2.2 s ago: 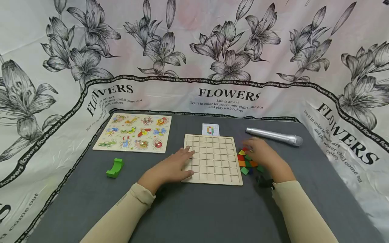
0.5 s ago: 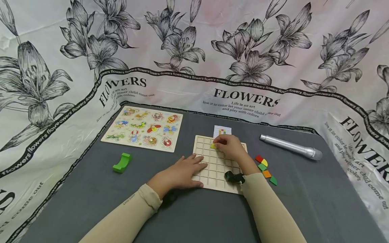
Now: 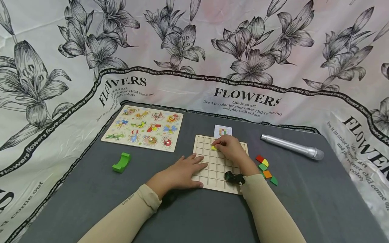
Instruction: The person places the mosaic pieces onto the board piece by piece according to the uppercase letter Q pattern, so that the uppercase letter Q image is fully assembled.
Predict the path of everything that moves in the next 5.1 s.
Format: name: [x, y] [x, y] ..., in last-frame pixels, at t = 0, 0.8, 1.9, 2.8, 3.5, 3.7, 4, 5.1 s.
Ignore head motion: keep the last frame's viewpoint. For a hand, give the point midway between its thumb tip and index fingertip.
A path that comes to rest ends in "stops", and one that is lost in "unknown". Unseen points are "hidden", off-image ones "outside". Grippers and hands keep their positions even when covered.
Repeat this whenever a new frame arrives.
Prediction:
red square tile: [260, 159] [260, 159] hidden [243, 144] [221, 147] stops
right hand: [217, 145] [215, 147] [250, 146] [246, 144] [224, 146] [224, 146] [225, 145] [266, 163]

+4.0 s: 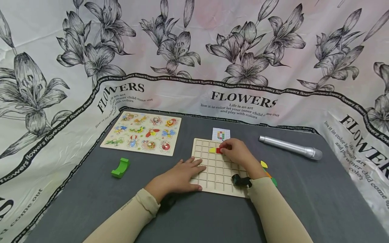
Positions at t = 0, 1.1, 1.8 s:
yellow quarter-circle tile: [264, 165] [262, 164] [226, 151]
right hand: [223, 148] [265, 164] [232, 148]

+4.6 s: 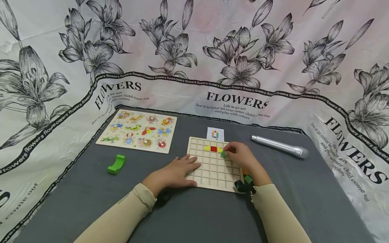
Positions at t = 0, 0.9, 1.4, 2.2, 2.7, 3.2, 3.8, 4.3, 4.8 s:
green square tile: [248, 179] [248, 179] [248, 179] [248, 179] [248, 178] [223, 159] [221, 162] stops
orange square tile: [259, 174] [259, 174] [259, 173] hidden hidden hidden hidden hidden [258, 160]
right hand: [228, 151] [249, 156] [262, 174] [249, 180] [249, 179] [229, 157] [235, 156] [261, 171] [257, 160]

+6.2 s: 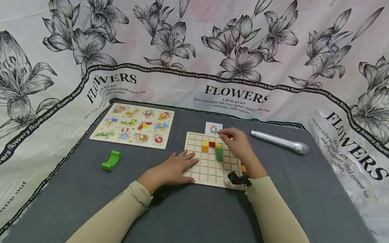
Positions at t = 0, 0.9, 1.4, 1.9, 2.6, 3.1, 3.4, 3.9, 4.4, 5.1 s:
orange square tile: [244, 169] [245, 160] [204, 153] stops
green quarter-circle tile: [252, 170] [252, 170] [252, 170] [252, 170] [252, 171] [253, 169] [220, 158] [204, 162] stops
right hand: [222, 137] [246, 160] [209, 151] [208, 154] [253, 168] [255, 165] [224, 155] [205, 157] [204, 161] [209, 159]

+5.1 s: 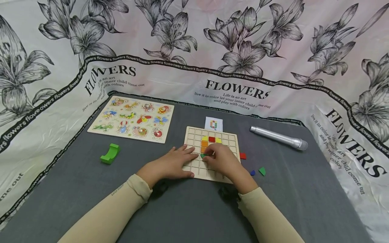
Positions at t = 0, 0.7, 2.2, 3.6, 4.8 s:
red square tile: [243, 156] [244, 156] [211, 158] stops
green quarter-circle tile: [262, 171] [262, 171] [262, 171] [259, 169] [219, 158]
right hand: [209, 154] [247, 156] [215, 157] [261, 170] [224, 155]

